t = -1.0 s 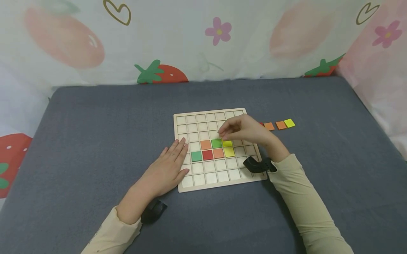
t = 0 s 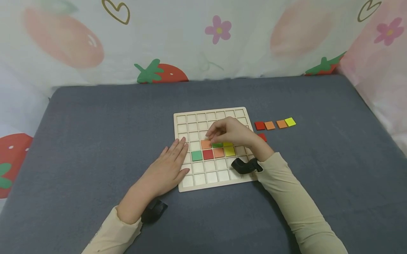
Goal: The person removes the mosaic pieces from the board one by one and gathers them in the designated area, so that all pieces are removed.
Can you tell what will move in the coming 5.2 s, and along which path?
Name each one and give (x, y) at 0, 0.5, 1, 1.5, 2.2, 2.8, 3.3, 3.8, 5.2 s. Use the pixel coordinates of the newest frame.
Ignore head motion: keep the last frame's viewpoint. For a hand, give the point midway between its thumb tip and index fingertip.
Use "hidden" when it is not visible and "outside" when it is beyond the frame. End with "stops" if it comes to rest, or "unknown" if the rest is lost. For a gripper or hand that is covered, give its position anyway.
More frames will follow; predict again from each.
orange square tile: (206, 145) (206, 145) (206, 145) (206, 145) (206, 144) (206, 145) (206, 145) (206, 142) (224, 139)
right hand: (206, 139) (206, 140) (205, 140) (205, 140) (205, 142) (205, 141) (205, 141) (205, 138) (223, 134)

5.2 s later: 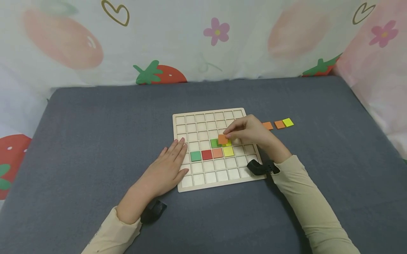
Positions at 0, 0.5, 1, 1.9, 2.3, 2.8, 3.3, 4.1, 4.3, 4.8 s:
orange square tile: (223, 139) (233, 138) (244, 140) (256, 137) (261, 135) (270, 134) stops
right hand: (221, 135) (231, 133) (242, 136) (252, 133) (257, 131) (264, 130) stops

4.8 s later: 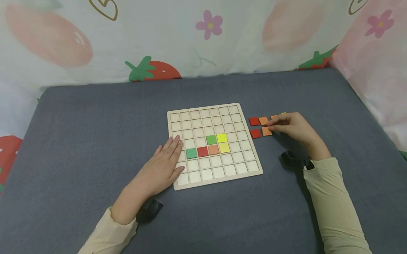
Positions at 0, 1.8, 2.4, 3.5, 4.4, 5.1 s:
right hand: (261, 126) (255, 123) (245, 128) (218, 131) (213, 133) (212, 136)

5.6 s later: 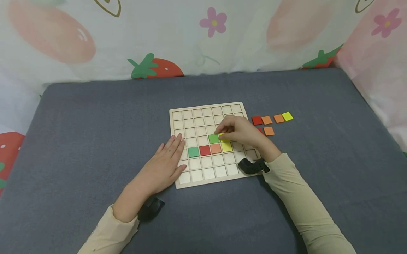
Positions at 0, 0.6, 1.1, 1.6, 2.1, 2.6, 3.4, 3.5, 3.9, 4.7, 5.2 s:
bright green square tile: (214, 139) (214, 139) (214, 139) (214, 137) (217, 134) (218, 134) (228, 133) (229, 133) (233, 131) (244, 131) (250, 129)
right hand: (214, 135) (214, 135) (214, 135) (214, 133) (217, 130) (218, 129) (227, 128) (228, 128) (232, 127) (242, 127) (247, 126)

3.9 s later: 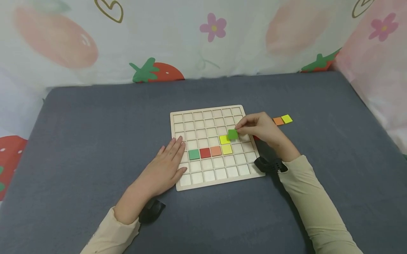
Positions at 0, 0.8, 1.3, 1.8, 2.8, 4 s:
bright green square tile: (233, 134) (244, 134) (250, 132) (255, 130) (265, 128) (272, 129)
right hand: (232, 130) (242, 129) (247, 128) (252, 126) (261, 124) (268, 124)

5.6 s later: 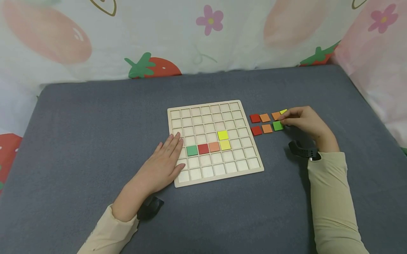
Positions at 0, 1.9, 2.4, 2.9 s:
right hand: (272, 121) (271, 118) (262, 119) (252, 120)

